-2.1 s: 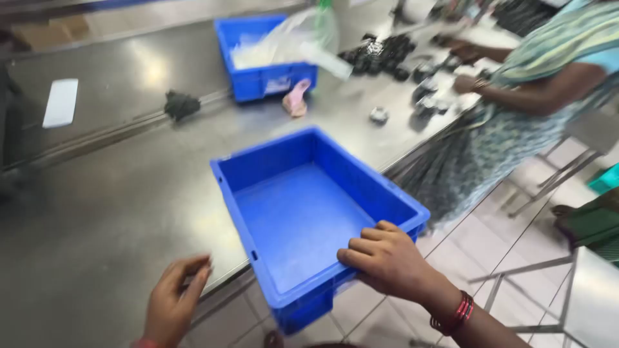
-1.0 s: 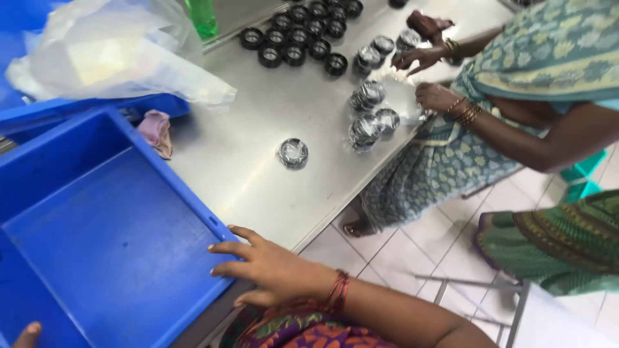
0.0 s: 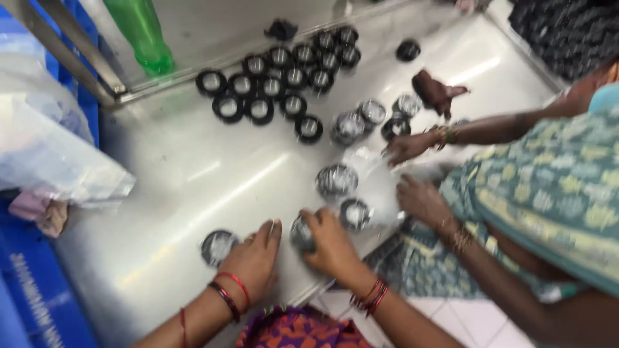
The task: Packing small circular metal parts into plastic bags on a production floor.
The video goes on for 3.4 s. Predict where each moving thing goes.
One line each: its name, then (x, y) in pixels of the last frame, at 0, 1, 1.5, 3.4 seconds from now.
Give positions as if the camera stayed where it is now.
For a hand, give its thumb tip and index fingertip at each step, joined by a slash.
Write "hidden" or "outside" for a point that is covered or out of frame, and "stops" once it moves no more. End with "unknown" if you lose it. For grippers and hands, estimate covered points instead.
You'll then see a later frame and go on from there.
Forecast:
stack of wrapped black rings: (304, 232) (279, 248) (247, 257) outside
stack of wrapped black rings: (337, 182) (298, 204) (290, 213) hidden
left hand: (274, 276)/(275, 222) (280, 260)/(288, 238) (264, 272)/(244, 246) outside
right hand: (308, 250)/(304, 208) (305, 218)/(283, 194) (281, 244)/(271, 211) unknown

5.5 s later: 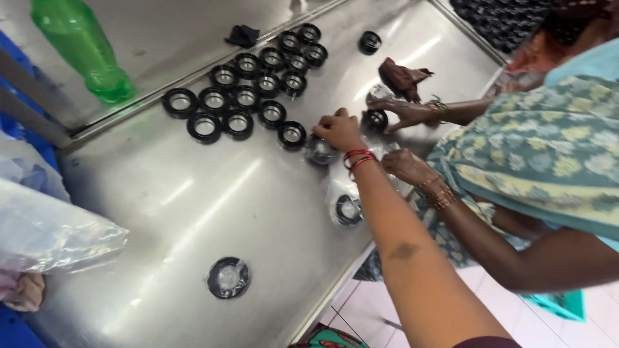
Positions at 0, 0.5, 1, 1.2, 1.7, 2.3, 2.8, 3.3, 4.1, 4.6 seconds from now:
wrapped black ring: (228, 277) (228, 277) (228, 277) (228, 277) (228, 277) (228, 277) (228, 277) (228, 277) (228, 277) (226, 309)
short stack of wrapped black rings: (320, 150) (280, 228) (275, 248) (275, 248) (275, 248) (275, 248) (275, 248) (275, 248) (271, 236) (237, 284)
stack of wrapped black rings: hidden (297, 201) (295, 238) (296, 226) (265, 264) (316, 268) (318, 254) stops
wrapped black ring: (347, 210) (347, 210) (347, 210) (347, 210) (347, 210) (347, 210) (347, 210) (357, 209) (363, 180) (363, 180)
right hand: (315, 130)/(320, 126) (274, 208)/(283, 203) (301, 254)/(277, 230) (294, 248)/(279, 220) (267, 283)/(250, 254) (315, 288)/(308, 258) (312, 257)/(319, 216) (342, 216)/(371, 197) (266, 280)/(242, 251) (234, 325)/(212, 301)

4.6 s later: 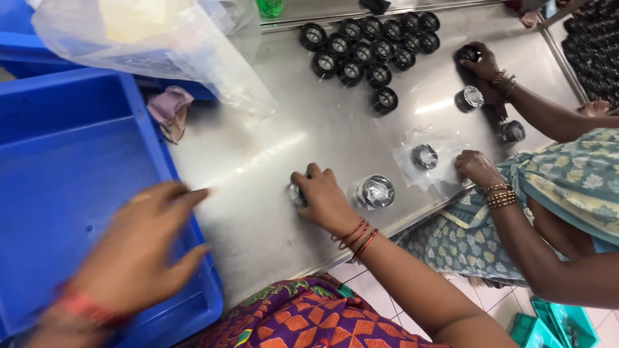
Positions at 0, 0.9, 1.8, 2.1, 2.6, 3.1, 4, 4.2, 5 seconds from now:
pink and beige cloth: (170, 112) (170, 112) (170, 112) (170, 112) (170, 112) (170, 112) (170, 112) (170, 112) (155, 88)
stack of wrapped black rings: (79, 326) (52, 334) stops
wrapped black ring: (298, 194) (282, 171) (114, 309) hidden hidden hidden hidden hidden (47, 345)
short stack of wrapped black rings: (301, 188) (298, 176) (135, 297) hidden hidden hidden hidden hidden (70, 333)
stack of wrapped black rings: (375, 192) (327, 190) (150, 286) hidden hidden hidden (125, 313) (121, 313) (92, 319)
wrapped black ring: (425, 157) (425, 157) (425, 157) (425, 157) (425, 157) (416, 146) (134, 298) (135, 298) (118, 308)
left hand: (199, 251)/(201, 190) (303, 196)/(291, 157) (124, 270)/(144, 259) (164, 307)/(168, 256) unknown
right hand: (302, 207)/(293, 181) (312, 217)/(317, 167) (88, 320)/(122, 272) (124, 269)/(172, 241) (236, 245)/(228, 229) (398, 147)/(421, 141) (166, 307)/(123, 270) (172, 311)/(140, 273) (135, 124)/(124, 106)

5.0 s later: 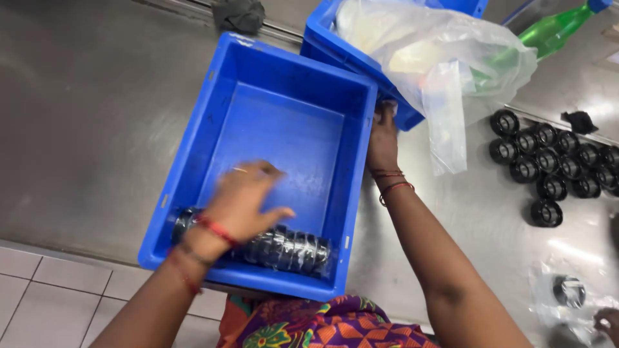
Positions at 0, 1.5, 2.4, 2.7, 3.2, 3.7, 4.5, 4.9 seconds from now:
blue plastic crate: (269, 169) (281, 174) (237, 151) (216, 154) stops
pink and beige cloth: (386, 108) (307, 111) (377, 148) stops
large translucent plastic bag: (440, 58) (440, 58) (440, 58) (440, 59) (424, 52) (441, 40) (436, 40) (433, 41)
left hand: (289, 217)/(280, 173) (184, 202)/(185, 145) (156, 181)/(132, 132) (345, 168)/(354, 102) (417, 56)/(429, 19) (414, 43)/(433, 21) (402, 61)/(421, 43) (401, 60)/(422, 41)
right hand: (361, 126)/(363, 110) (297, 124)/(297, 111) (427, 134)/(417, 118) (460, 64)/(442, 59) (396, 62)/(393, 40) (421, 26)/(421, 12) (412, 17)/(409, 7) (413, 17)/(406, 6)

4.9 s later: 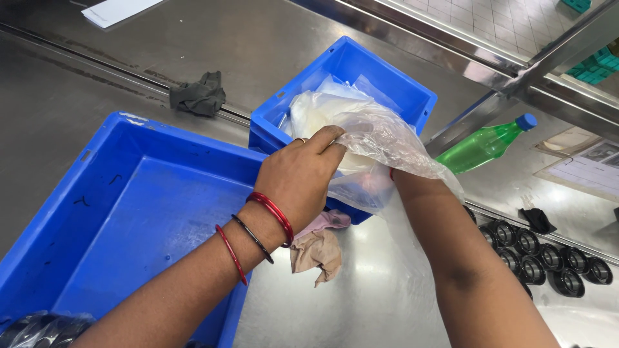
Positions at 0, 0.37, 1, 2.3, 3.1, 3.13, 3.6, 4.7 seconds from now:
bunch of small clear plastic bags: hidden hidden (379, 148) (465, 229) (395, 347) (396, 347) outside (371, 347)
large translucent plastic bag: (366, 145) (363, 148) (382, 162) (380, 175) (436, 243) stops
left hand: (319, 169)/(339, 152) (319, 168)/(340, 150) (326, 169)/(345, 139) (340, 217)/(352, 193) (382, 339)/(382, 316) (384, 340)/(383, 317) outside/(364, 326) (318, 294)/(326, 279)
right hand: (349, 121)/(345, 110) (354, 129)/(351, 118) (365, 151)/(361, 148) (498, 246)/(490, 225) outside outside/(402, 347) outside/(387, 336) outside/(390, 337)

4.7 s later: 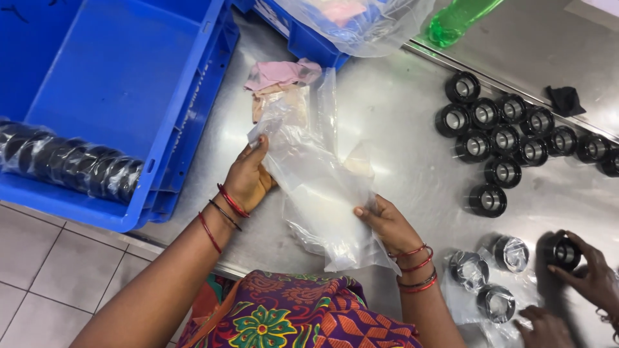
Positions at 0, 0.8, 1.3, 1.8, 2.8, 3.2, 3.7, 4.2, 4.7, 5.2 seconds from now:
bunch of small clear plastic bags: (322, 198) (327, 201) (313, 211) (322, 210) (321, 198) (344, 192) (343, 191) (342, 187) (336, 187) (349, 198)
left hand: (264, 136)/(281, 129) (261, 137)/(278, 129) (275, 148)/(285, 146) (229, 122)/(244, 115) (278, 150)/(286, 144) (303, 175)/(307, 177) (302, 196)/(294, 200) (328, 209)/(290, 181) (330, 212)/(291, 181) (317, 175)/(303, 139)
right hand: (357, 209)/(349, 197) (362, 215)/(360, 202) (328, 220)/(332, 214) (345, 211)/(343, 216) (350, 205)/(349, 210) (358, 207)/(351, 212) (361, 206)/(357, 205) (350, 220)/(347, 211) (338, 210)/(334, 214) (364, 213)/(373, 195)

